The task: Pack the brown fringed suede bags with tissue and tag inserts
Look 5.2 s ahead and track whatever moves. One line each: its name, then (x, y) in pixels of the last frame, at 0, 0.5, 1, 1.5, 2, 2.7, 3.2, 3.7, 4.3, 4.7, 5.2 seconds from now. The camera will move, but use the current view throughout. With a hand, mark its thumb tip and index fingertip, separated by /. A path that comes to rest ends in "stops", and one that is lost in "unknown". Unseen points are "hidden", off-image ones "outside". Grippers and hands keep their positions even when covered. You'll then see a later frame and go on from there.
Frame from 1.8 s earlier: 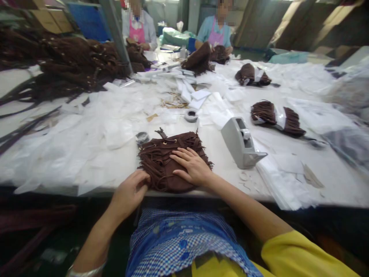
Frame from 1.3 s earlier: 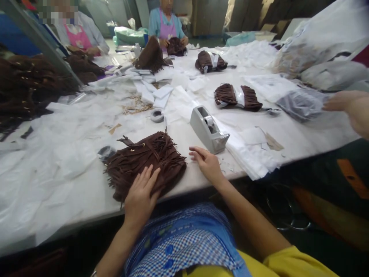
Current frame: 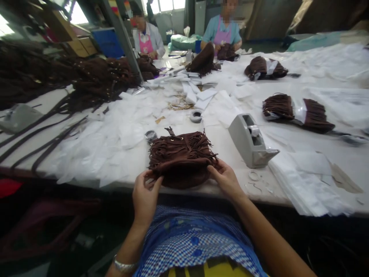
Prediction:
brown fringed suede bag: (182, 158) (181, 158) (184, 153) (183, 157) (180, 156) (185, 154) (186, 154) (187, 155) (188, 155) (189, 156) (188, 160)
left hand: (161, 176)/(153, 172) (158, 166)/(153, 163) (161, 154)/(159, 156) (150, 163)/(150, 161) (152, 166)/(152, 165) (187, 166)/(194, 161) (189, 171)/(192, 161) (192, 166)/(193, 159) (189, 180)/(205, 176) (189, 178)/(205, 171) (191, 196)/(203, 186)
right hand: (208, 166)/(206, 162) (201, 170)/(203, 168) (196, 173)/(197, 169) (207, 172)/(207, 173) (205, 168)/(206, 159) (213, 169)/(213, 160) (208, 170)/(213, 163) (213, 169)/(223, 152) (222, 175)/(222, 155) (215, 175)/(220, 155) (202, 179)/(196, 163)

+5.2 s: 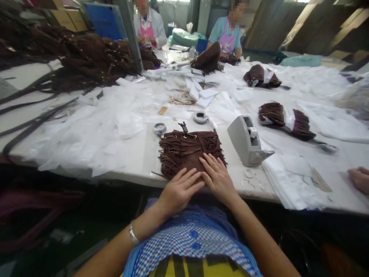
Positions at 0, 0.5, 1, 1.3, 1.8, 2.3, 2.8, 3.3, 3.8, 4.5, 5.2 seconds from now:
brown fringed suede bag: (190, 154) (192, 155) (192, 156) (191, 155) (193, 153) (192, 156) (190, 157) (188, 151) (194, 146) (190, 149) (193, 149)
left hand: (192, 189)/(204, 180) (170, 170)/(171, 156) (164, 166)/(168, 159) (155, 168)/(158, 162) (190, 168)/(184, 150) (185, 158)/(189, 148) (178, 153)/(183, 144) (180, 170)/(189, 164) (198, 137)/(205, 137) (179, 132)/(173, 128) (193, 143)/(195, 136)
right hand: (203, 173)/(198, 157) (201, 171)/(200, 155) (202, 170)/(202, 155) (201, 171)/(201, 156) (224, 165)/(223, 154) (184, 173)/(184, 157) (185, 175)/(186, 160) (212, 149)/(204, 143) (210, 149)/(206, 150) (205, 142)/(205, 144) (221, 137)/(217, 142)

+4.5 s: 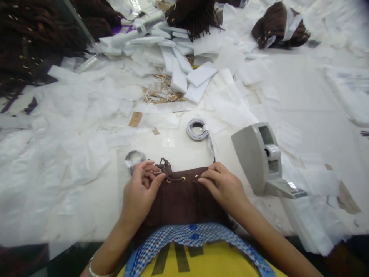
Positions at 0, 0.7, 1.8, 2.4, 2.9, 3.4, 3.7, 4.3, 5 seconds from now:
brown fringed suede bag: (180, 202) (184, 201) (181, 210) (179, 207) (180, 211) (184, 218) (182, 218) (180, 206) (182, 215)
left hand: (161, 172)/(151, 161) (184, 187)/(186, 171) (204, 181)/(204, 186) (203, 171)/(202, 171) (195, 181)/(193, 180) (188, 173)/(184, 172) (175, 181)/(177, 176) (174, 157)/(175, 156) (175, 204)/(183, 189)
right hand: (201, 179)/(202, 180) (225, 172)/(218, 175) (212, 213)/(203, 209) (210, 224)/(205, 225) (210, 222)/(204, 224) (229, 251)/(219, 252) (233, 251)/(215, 247) (196, 180)/(199, 174) (194, 172)/(192, 170)

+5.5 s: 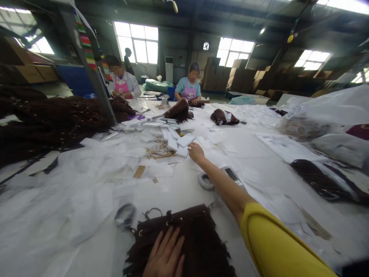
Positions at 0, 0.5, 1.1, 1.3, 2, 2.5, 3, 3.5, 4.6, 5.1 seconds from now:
brown fringed suede bag: (179, 246) (178, 236) (178, 275) outside outside outside outside outside outside outside
small white foam wrapping sheet: hidden (201, 137) (192, 250) (188, 247) (181, 261) (178, 275) outside (181, 268) outside (175, 276)
left hand: (177, 251)/(184, 237) (176, 248)/(182, 239) (177, 224)/(178, 216) (182, 225)/(181, 221) (164, 265)/(159, 254) (178, 262)/(173, 250) (176, 275)/(175, 260) outside/(181, 270) outside/(175, 267) outside/(174, 267)
right hand: (189, 149)/(187, 147) (201, 134)/(200, 135) (199, 245)/(197, 238) (191, 245)/(190, 242) (189, 254)/(184, 247) (198, 251)/(185, 263) outside/(178, 271) (186, 276)/(180, 272) (248, 216)/(241, 208) (280, 208)/(272, 212)

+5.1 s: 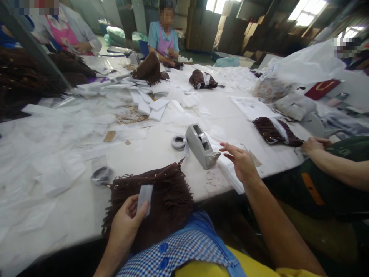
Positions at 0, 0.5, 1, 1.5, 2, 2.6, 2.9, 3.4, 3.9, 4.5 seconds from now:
brown fringed suede bag: (151, 204) (147, 205) (143, 207) (142, 210) (148, 206) (152, 207) (151, 208) (151, 210) (146, 208) (147, 210)
small white foam wrapping sheet: (145, 199) (142, 201) (140, 202) (137, 204) (145, 202) (145, 201) (144, 202) (143, 204) stops
right hand: (224, 145)/(220, 150) (214, 162)/(213, 169) (140, 193)/(150, 202) (143, 198)/(148, 204) (152, 195)/(151, 202) (220, 143)/(214, 149) (222, 156)/(219, 155) (208, 168)/(209, 169) (144, 212)/(142, 185) (145, 211)/(148, 178)

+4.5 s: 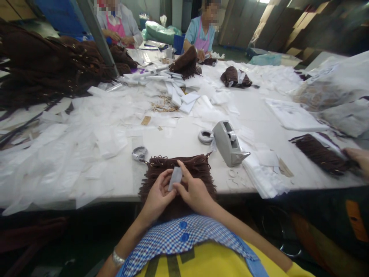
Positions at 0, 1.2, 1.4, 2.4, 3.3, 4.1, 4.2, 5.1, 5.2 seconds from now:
brown fringed suede bag: (178, 185) (183, 176) (182, 175) (181, 175) (182, 167) (180, 180) (179, 173) (184, 152) (186, 153)
small white foam wrapping sheet: (175, 179) (174, 158) stops
white rectangular foam pad: (190, 98) (190, 98) (190, 98) (190, 98) (193, 91) (235, 168) (234, 170) (191, 177) (189, 175)
coiled strap wrapped in white: (206, 136) (181, 144) (174, 156) hidden hidden hidden hidden hidden hidden
left hand: (178, 187)/(173, 171) (176, 168)/(183, 170) (176, 168)/(184, 171) (174, 156)/(178, 157) (171, 153)/(175, 147) (171, 199)/(188, 191) (171, 188)/(187, 179) (165, 174)/(178, 159) (175, 173)/(183, 158)
right hand: (176, 186)/(181, 159) (188, 152)/(177, 136) (186, 164)/(165, 155) (179, 160)/(179, 164) (197, 95)/(192, 96) (242, 167)/(236, 161) (245, 169)/(238, 157) (190, 180)/(185, 173) (188, 179)/(184, 172)

